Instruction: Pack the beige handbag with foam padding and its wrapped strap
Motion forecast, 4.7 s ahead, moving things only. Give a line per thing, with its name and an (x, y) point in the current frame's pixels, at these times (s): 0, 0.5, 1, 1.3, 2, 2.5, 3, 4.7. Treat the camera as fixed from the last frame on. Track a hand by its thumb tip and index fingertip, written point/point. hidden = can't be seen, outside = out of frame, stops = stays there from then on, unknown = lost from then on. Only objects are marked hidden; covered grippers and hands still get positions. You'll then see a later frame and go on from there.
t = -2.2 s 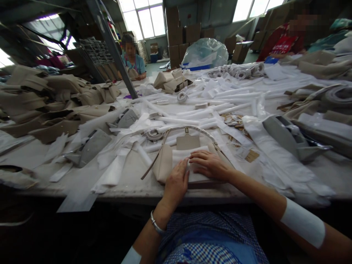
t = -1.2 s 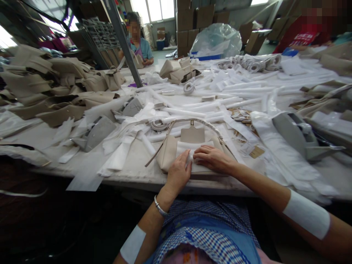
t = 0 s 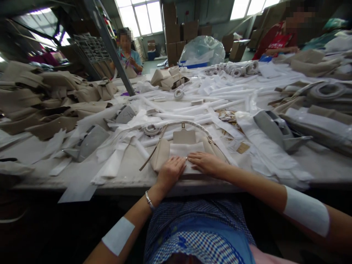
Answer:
left hand: (185, 167)/(186, 161) (186, 174)/(192, 165) (187, 174)/(192, 164) (187, 174)/(192, 165) (187, 174)/(189, 165) (187, 174)/(189, 165) (190, 180)/(191, 164) (182, 171)/(189, 165)
right hand: (192, 168)/(186, 161) (191, 156)/(186, 157) (183, 132)/(181, 129) (190, 154)/(181, 153) (187, 159)/(181, 155) (187, 159)/(181, 155) (189, 161)/(183, 158) (217, 114)/(216, 116)

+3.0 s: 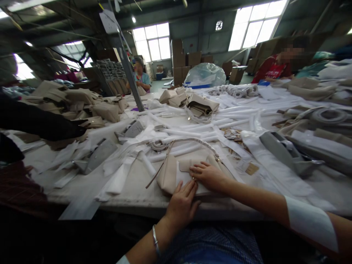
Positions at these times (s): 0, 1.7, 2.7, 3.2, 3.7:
white foam tube: hidden (204, 121) (205, 199) (210, 195) (199, 196)
left hand: (198, 201)/(199, 184) (189, 191)/(197, 185) (193, 197)/(199, 182) (188, 190)/(197, 182) (189, 189)/(197, 182)
right hand: (196, 179)/(190, 177) (224, 134)/(222, 135) (225, 193)/(219, 190) (237, 190)/(233, 184) (220, 188)/(208, 178)

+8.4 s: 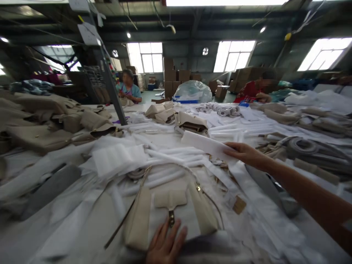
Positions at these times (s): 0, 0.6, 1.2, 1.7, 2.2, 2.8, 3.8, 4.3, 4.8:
beige handbag: (171, 213) (166, 215) (165, 219) (176, 219) (177, 215) (162, 218) (163, 209) (166, 210) (167, 218)
white foam tube: hidden hidden hidden hidden (188, 245) (187, 244) (184, 225) outside outside
folded white foam pad: (208, 145) (161, 222) (164, 221) (179, 224) (176, 218) (158, 218) (156, 208) (167, 212) (167, 226)
left hand: (177, 242)/(186, 231) (176, 245)/(185, 232) (175, 242)/(183, 225) (177, 244)/(182, 223) (172, 243)/(177, 220) (166, 241)/(171, 218) (161, 224)/(166, 207) (168, 228)/(182, 217) (174, 241)/(187, 229)
right hand: (223, 153)/(217, 148) (194, 227)/(176, 225) (191, 231)/(176, 228) unknown

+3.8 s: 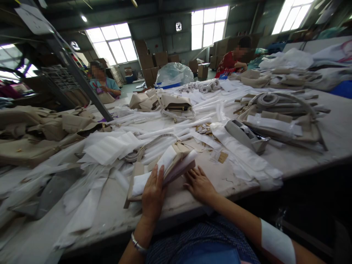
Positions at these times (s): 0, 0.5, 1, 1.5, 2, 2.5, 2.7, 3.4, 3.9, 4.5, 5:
beige handbag: (161, 171) (164, 173) (166, 178) (167, 178) (167, 176) (166, 174) (165, 174) (167, 175) (166, 177) (159, 176) (159, 175)
white foam tube: (176, 171) (164, 198) stops
folded white foam pad: (155, 172) (165, 173) (167, 182) (169, 180) (169, 179) (169, 177) (168, 178) (167, 179) (167, 180) (163, 181) (164, 181)
small white foam piece: hidden hidden hidden hidden (172, 143) (179, 158) (181, 168) (184, 167) (185, 167) (184, 167) (185, 171)
left hand: (162, 183)/(162, 167) (169, 185)/(177, 172) (175, 191)/(182, 179) (175, 190)/(181, 178) (175, 189)/(181, 178) (173, 188)/(180, 176) (172, 188)/(180, 176) (182, 192)/(181, 175) (180, 186)/(186, 176) stops
right hand: (183, 183)/(184, 173) (195, 186)/(191, 185) (192, 182)/(182, 175) (171, 157)/(176, 152) (171, 146)/(174, 147) (180, 159)/(178, 160) (190, 176)/(184, 179) (194, 183)/(187, 185) (194, 189)/(190, 190) (176, 163)/(174, 159) (181, 168)/(181, 169)

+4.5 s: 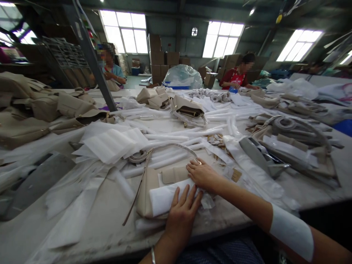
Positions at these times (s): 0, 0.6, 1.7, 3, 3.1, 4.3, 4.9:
beige handbag: (172, 189) (172, 188) (181, 187) stops
folded white foam pad: (175, 195) (175, 195) (181, 192) stops
right hand: (188, 174)/(184, 169) (194, 182)/(193, 182) (217, 218)/(209, 212) (219, 217)/(210, 212) (218, 226)/(210, 216) (213, 217)/(204, 216) (227, 236)/(213, 237)

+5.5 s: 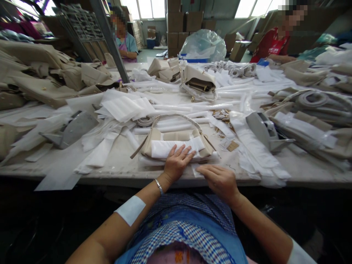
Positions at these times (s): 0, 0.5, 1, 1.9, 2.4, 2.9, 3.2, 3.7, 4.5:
folded white foam pad: (178, 148) (176, 150) (176, 150) (172, 150) (174, 149) (176, 147) (171, 147) (171, 149) (174, 150)
strip of clear tape: hidden hidden hidden hidden hidden (310, 135) (300, 154) (310, 151) (195, 145)
right hand: (204, 171)/(195, 171) (195, 147)/(192, 148) (193, 146)/(193, 147) (275, 122)/(273, 128) (273, 122)/(272, 124) (321, 137)/(322, 143) (303, 156)/(300, 161) (318, 159)/(312, 159) (197, 151)/(203, 149)

